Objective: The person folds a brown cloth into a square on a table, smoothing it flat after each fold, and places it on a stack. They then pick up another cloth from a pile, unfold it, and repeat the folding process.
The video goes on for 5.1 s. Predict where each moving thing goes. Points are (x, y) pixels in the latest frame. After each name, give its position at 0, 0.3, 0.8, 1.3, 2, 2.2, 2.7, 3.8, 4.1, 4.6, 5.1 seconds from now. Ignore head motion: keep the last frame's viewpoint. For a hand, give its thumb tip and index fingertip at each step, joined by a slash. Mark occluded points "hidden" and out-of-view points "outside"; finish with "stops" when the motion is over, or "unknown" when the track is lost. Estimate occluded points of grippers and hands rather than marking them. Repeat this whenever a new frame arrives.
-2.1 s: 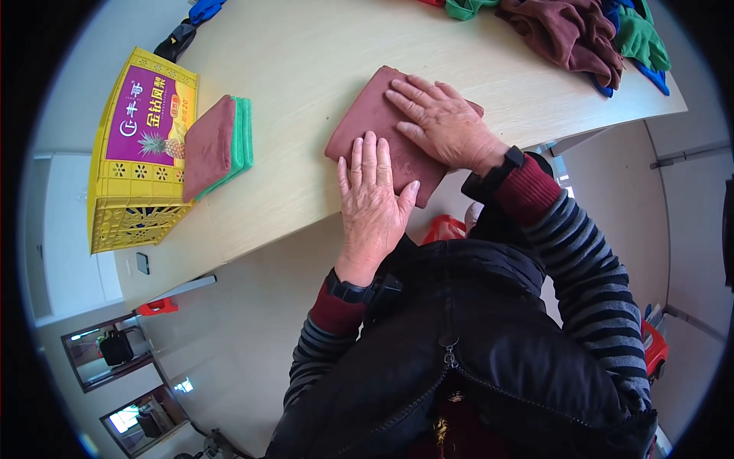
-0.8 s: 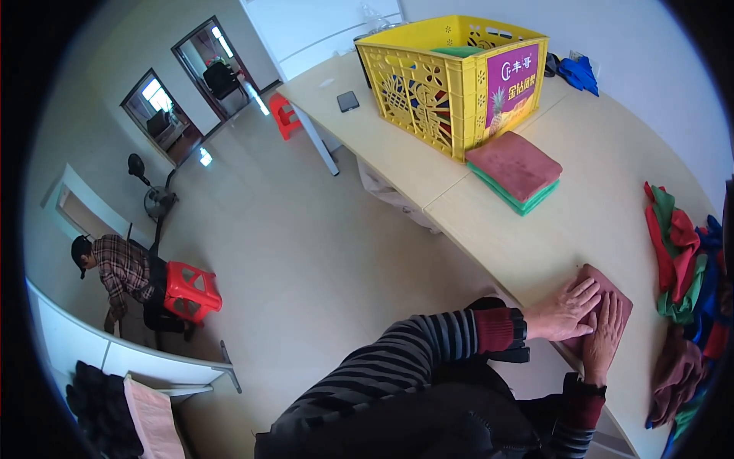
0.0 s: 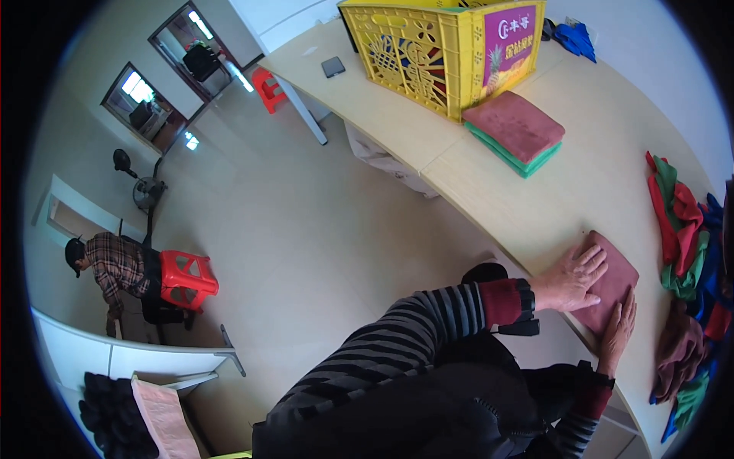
left hand: (596, 300)/(604, 262) (593, 292)/(602, 258) (604, 249)/(608, 230) (592, 268)/(595, 245) (597, 280)/(610, 253) (600, 269)/(612, 246) (595, 267)/(606, 244) (588, 285)/(600, 257) (584, 291)/(598, 263) (562, 281)/(590, 279) (584, 263)/(600, 241)
right hand: (619, 306)/(631, 289) (619, 322)/(636, 311) (608, 326)/(617, 313) (611, 286)/(628, 274) (594, 282)/(616, 270) (599, 278)/(619, 265) (602, 275)/(616, 266) (598, 277)/(612, 259) (598, 272)/(612, 252) (609, 293)/(628, 283) (591, 265)/(608, 249)

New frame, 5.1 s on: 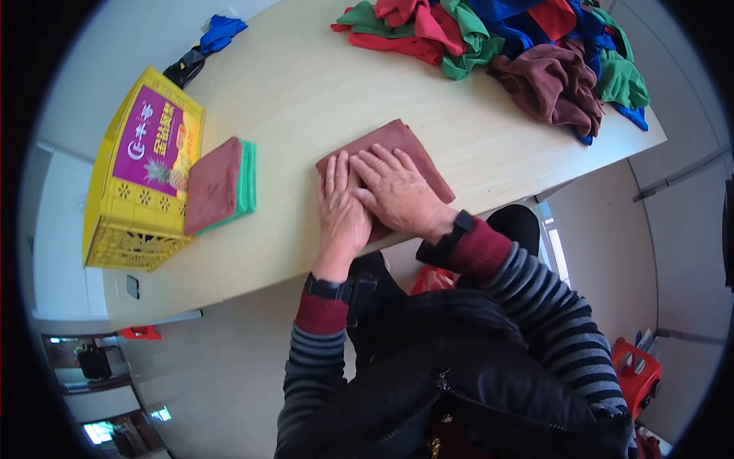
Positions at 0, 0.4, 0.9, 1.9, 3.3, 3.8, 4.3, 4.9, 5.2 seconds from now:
left hand: (366, 190)/(354, 159) (371, 195)/(351, 162) (356, 200)/(332, 172) (371, 232)/(352, 201) (345, 219)/(333, 192) (383, 215)/(353, 179) (387, 231)/(350, 188) (368, 199)/(344, 169) (379, 165)/(360, 138)
right hand: (364, 192)/(362, 158) (381, 179)/(377, 144) (406, 162)/(403, 131) (363, 183)/(360, 156) (363, 190)/(361, 159) (395, 181)/(392, 148) (355, 202)/(343, 172) (402, 164)/(402, 129) (383, 194)/(377, 162)

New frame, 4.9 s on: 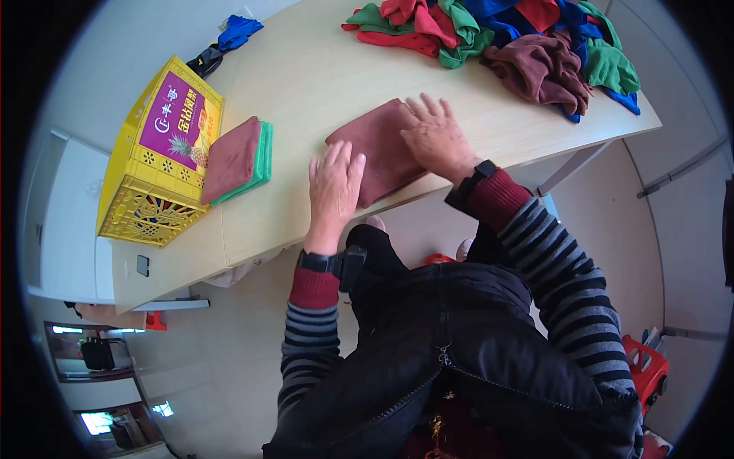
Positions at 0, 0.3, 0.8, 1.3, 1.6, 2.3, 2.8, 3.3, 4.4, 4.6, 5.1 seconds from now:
brown cloth: (384, 151) (384, 151) (380, 156) (384, 156) (384, 156) (384, 156) (384, 156) (384, 156) (385, 159) (372, 180) (305, 219)
left hand: (372, 163)/(352, 140) (383, 137)/(367, 114) (356, 164)/(336, 159) (401, 137)/(376, 119) (392, 143)/(365, 122) (355, 142)/(331, 126) (381, 140)/(365, 120) (353, 145)/(336, 127) (377, 197)/(368, 185) (379, 232)/(380, 227) (287, 226)/(287, 209)
right hand: (403, 136)/(404, 106) (386, 162)/(381, 134) (397, 155)/(394, 137) (388, 149)/(385, 121) (390, 146)/(392, 113) (418, 127)/(423, 101) (387, 150)/(387, 120) (387, 150)/(393, 118) (383, 150)/(383, 121) (378, 167)/(381, 134) (404, 160)/(403, 134)

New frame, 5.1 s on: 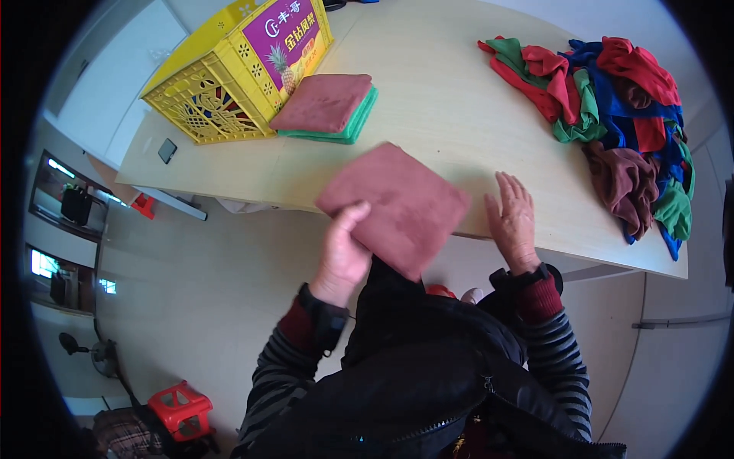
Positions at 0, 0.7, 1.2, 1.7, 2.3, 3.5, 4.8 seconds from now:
brown cloth: (393, 209) (312, 88) (319, 94) stops
brown cloth: (625, 186) (625, 186) (625, 186) (615, 174) (531, 155) (504, 178) (514, 195)
left hand: (361, 203)/(364, 185) (284, 84)/(289, 82) (280, 114)/(297, 123) (385, 193)/(385, 195) (404, 196)/(401, 194) (483, 119)/(485, 114) (402, 192)/(402, 184)
right hand: (487, 199)/(498, 176) (495, 205)/(505, 185) (499, 204)/(504, 186) (602, 172)/(609, 174) (521, 148)/(515, 136) (507, 128)/(498, 115) (590, 239)/(593, 225)

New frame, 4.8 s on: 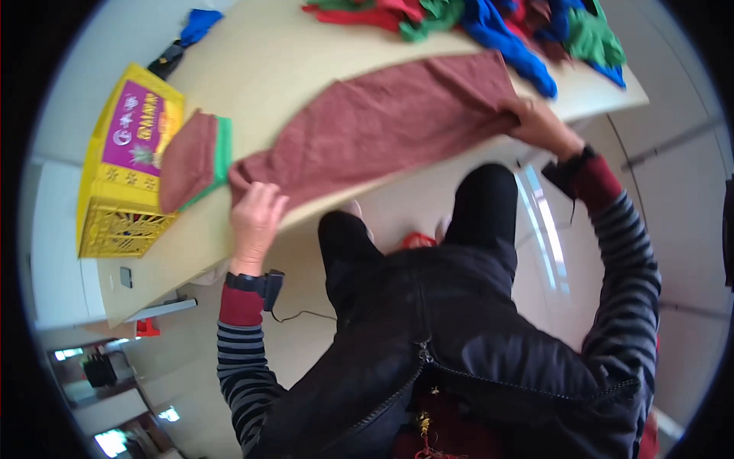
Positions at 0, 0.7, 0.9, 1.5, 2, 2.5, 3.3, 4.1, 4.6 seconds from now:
brown cloth: (378, 129) (402, 130) (410, 130) (356, 91) (324, 99) (294, 138) (305, 143) (322, 138) (344, 136)
left hand: (279, 199)/(273, 194) (223, 207)/(221, 204) (195, 193)/(195, 197) (114, 212)/(118, 195) (125, 156)/(138, 143) (270, 107)/(272, 109) (339, 149)/(338, 138) (345, 155)/(346, 143) (301, 83)/(301, 87)
right hand: (497, 117)/(491, 101) (525, 138)/(513, 132) (525, 122)/(520, 119) (565, 44)/(563, 46) outside (323, 88)/(322, 94) (348, 134)/(343, 134) (357, 142)/(349, 131) (373, 155)/(361, 138)

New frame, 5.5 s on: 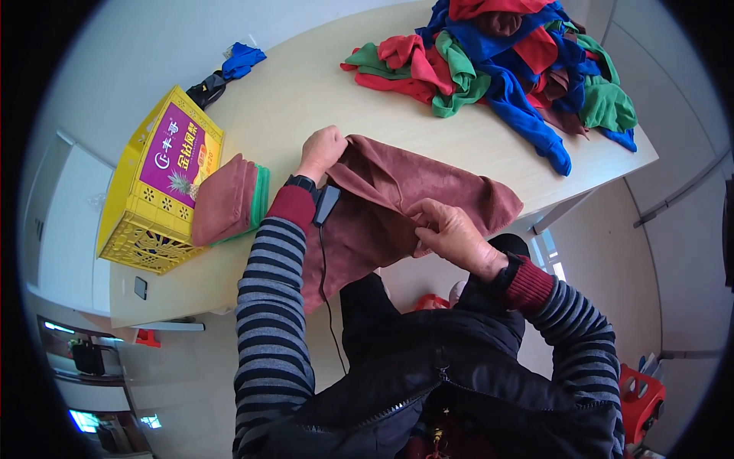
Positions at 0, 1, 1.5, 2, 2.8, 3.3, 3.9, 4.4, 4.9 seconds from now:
brown cloth: (384, 207) (333, 111) (367, 190) (372, 194) (374, 200) (378, 193) stops
left hand: (337, 138)/(338, 138) (171, 62)/(185, 60) (333, 53)/(336, 53) (318, 266)/(316, 253) (313, 279)/(313, 272) (349, 207)/(346, 179) (362, 175)/(359, 147) (383, 146)/(379, 124) (419, 139)/(417, 117)
right hand: (425, 231)/(412, 216) (418, 30)/(370, 7) (455, 206)/(443, 201) (468, 217)/(457, 207) (479, 221)/(470, 218) (378, 257)/(366, 229) (392, 255)/(382, 221) (408, 252)/(401, 218) (407, 254)/(401, 219)

